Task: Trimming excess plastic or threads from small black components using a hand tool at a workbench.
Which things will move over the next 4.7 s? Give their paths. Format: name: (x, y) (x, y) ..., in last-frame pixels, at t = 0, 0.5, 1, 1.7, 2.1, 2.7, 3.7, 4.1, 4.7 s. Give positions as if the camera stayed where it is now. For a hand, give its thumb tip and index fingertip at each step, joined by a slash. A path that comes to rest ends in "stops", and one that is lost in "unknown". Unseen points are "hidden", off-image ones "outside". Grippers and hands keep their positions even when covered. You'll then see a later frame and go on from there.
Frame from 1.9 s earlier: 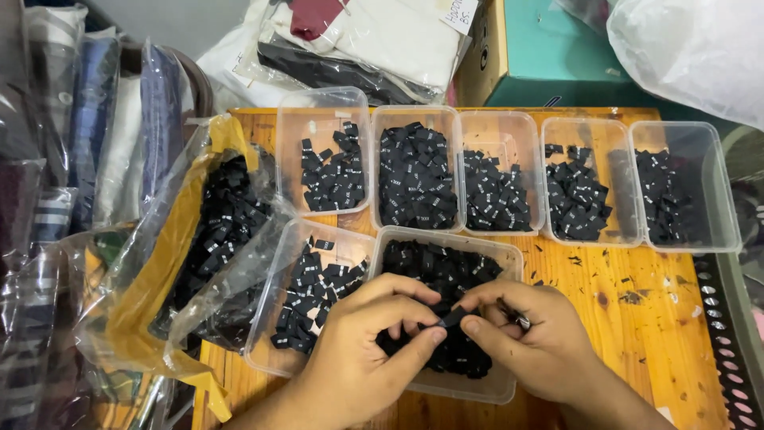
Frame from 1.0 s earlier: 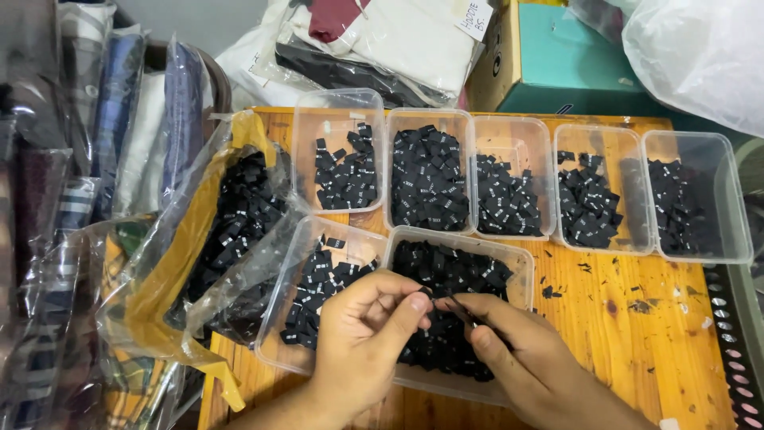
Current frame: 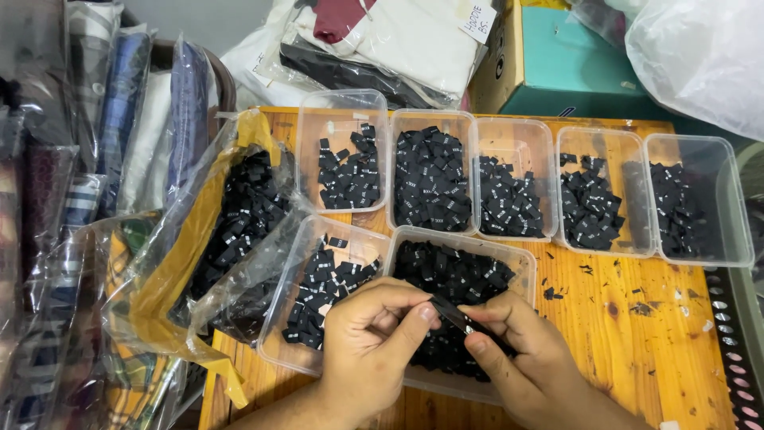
black thread snips: (466, 326) (466, 325) (466, 324) (466, 322) (471, 319) (498, 298) (511, 333) (512, 330) (461, 318)
small black size label: (432, 301) (433, 300) (432, 300) (432, 299) (434, 298) (444, 309) (467, 336) (462, 320) (427, 296)
left hand: (431, 307)/(434, 307) (431, 307)/(434, 307) (432, 307)/(435, 309) (432, 305)/(435, 311) (429, 305)/(435, 299) (419, 314)/(455, 296) (463, 341)/(473, 326) (454, 329)/(468, 301) (422, 300)/(425, 289)
right hand: (475, 341)/(463, 319) (474, 342)/(462, 316) (475, 342)/(462, 319) (473, 338)/(459, 321) (479, 336)/(468, 315) (515, 313)/(495, 294) (474, 341)/(477, 339) (476, 341)/(475, 320) (469, 335)/(458, 342)

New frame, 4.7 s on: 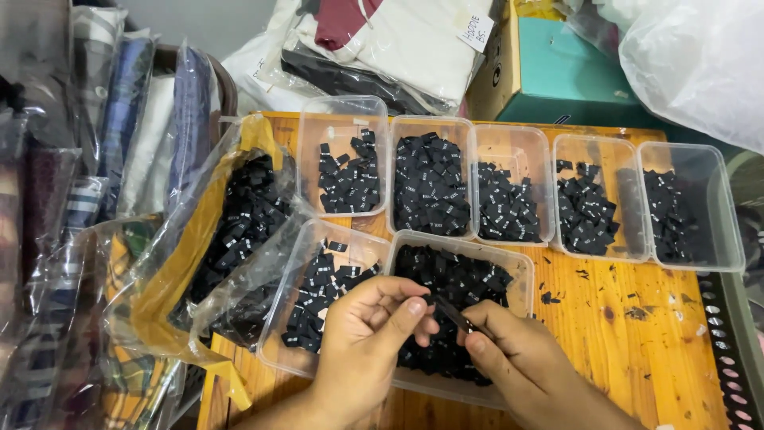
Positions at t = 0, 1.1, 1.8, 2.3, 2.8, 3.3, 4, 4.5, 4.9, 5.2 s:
left hand: (422, 303)/(425, 293) (423, 308)/(429, 300) (423, 310)/(427, 304) stops
right hand: (469, 338)/(458, 345) (459, 338)/(445, 341) (458, 341)/(444, 341) (458, 344)/(441, 337) (457, 343)/(447, 341) (457, 343)/(446, 342) (462, 340)/(448, 342) (458, 339)/(442, 338) stops

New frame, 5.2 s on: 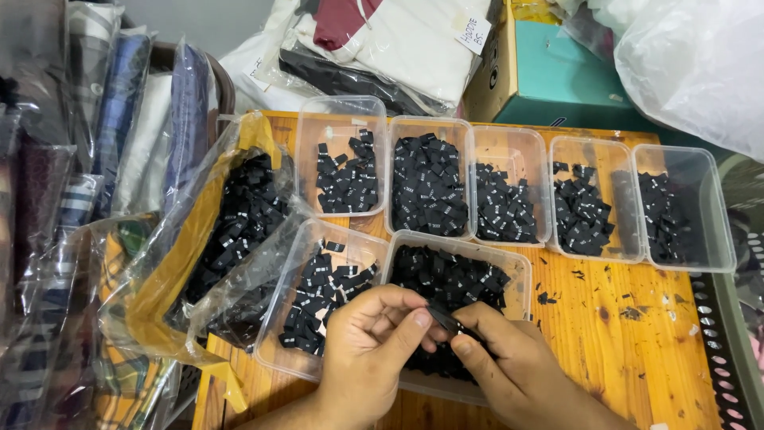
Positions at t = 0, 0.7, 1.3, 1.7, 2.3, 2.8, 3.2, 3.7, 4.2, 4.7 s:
black thread snips: (452, 325) (453, 325) (454, 325) (498, 323) (510, 295) (506, 226) (510, 277) (438, 305) (499, 293) (492, 308)
small black size label: (427, 308) (427, 309) (428, 310) (455, 324) (476, 303) (481, 215) hidden hidden hidden hidden
left hand: (424, 316)/(425, 308) (424, 316)/(426, 310) (426, 316)/(426, 316) (445, 332)/(449, 299) (398, 304)/(407, 291) (408, 296)/(416, 293) (382, 280)/(391, 270) (385, 289)/(394, 279) (410, 303)/(422, 288) (434, 318)/(431, 312)
right hand: (455, 341)/(440, 337) (458, 341)/(445, 340) (459, 342)/(446, 341) (468, 329)/(462, 317) (477, 306)/(476, 306) (483, 226)/(482, 213) (494, 278)/(481, 260) (440, 311)/(442, 286) (451, 307)/(458, 309) (447, 314)/(440, 327)

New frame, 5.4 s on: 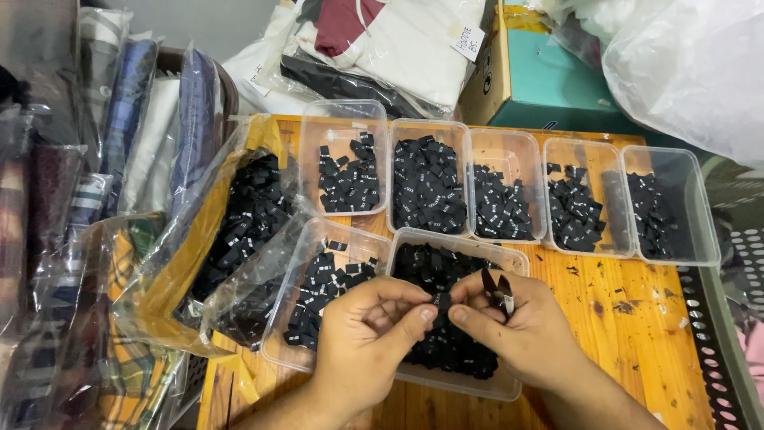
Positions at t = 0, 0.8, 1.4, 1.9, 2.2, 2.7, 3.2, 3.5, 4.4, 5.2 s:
black thread snips: (501, 295) (493, 300) (463, 294) (430, 307) stops
small black size label: (442, 302) (440, 307) (409, 293) stops
left hand: (431, 313)/(426, 303) (437, 313)/(440, 305) (405, 297)/(408, 302) (401, 300)/(406, 297) (404, 304)/(406, 298) stops
right hand: (454, 311)/(455, 309) (451, 309)/(450, 309) (478, 293)/(442, 313) (436, 329)/(425, 319) (436, 327)/(428, 325) stops

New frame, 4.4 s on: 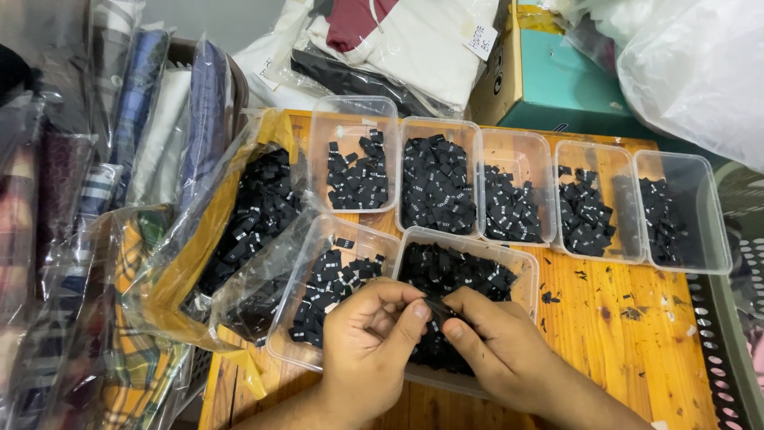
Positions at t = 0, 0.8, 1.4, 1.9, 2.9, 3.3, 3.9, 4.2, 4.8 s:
black thread snips: (442, 311) (439, 310) (439, 309) (440, 309) (442, 311) (495, 293) (503, 272) (522, 248) (531, 239)
small black size label: (425, 300) (421, 296) (423, 297) (423, 297) (426, 301) (447, 302) (465, 278) (483, 255) (475, 246)
left hand: (422, 305)/(425, 302) (418, 304)/(420, 299) (418, 305)/(420, 300) (419, 305)/(421, 300) (423, 307)/(425, 309) (443, 317)/(442, 283) (390, 297)/(399, 300) (381, 294)/(391, 342) (390, 293)/(396, 290)
right hand: (448, 324)/(443, 327) (445, 326)/(439, 329) (443, 325)/(438, 328) (447, 324)/(439, 327) (448, 324)/(442, 330) (465, 304)/(462, 295) (466, 280)/(473, 289) (485, 261)/(490, 272) (493, 244)/(491, 255)

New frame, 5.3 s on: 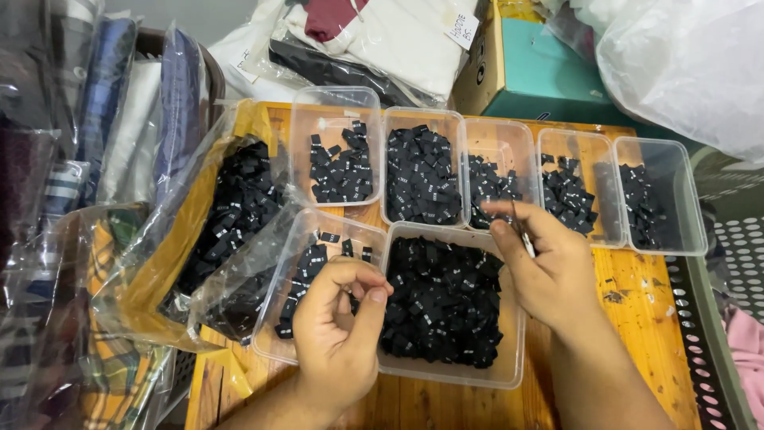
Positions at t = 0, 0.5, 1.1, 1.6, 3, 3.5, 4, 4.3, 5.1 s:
black thread snips: (522, 233) (445, 330) (500, 277) (481, 298) (437, 298) (436, 301) (435, 302) (435, 305) (443, 297)
small black size label: hidden hidden (449, 293) (429, 300) (395, 288) (397, 290) stops
left hand: (377, 289)/(383, 285) (375, 287)/(382, 286) (416, 304)/(422, 283) (422, 303)/(424, 298) (393, 299)/(386, 271) stops
right hand: (496, 228)/(487, 208) (460, 337)/(433, 309) (454, 302)/(456, 302) (430, 318)/(437, 317) (448, 311)/(433, 294) (446, 314)/(430, 296) (445, 317)/(431, 296) (443, 319)/(429, 297) (455, 309)/(441, 292)

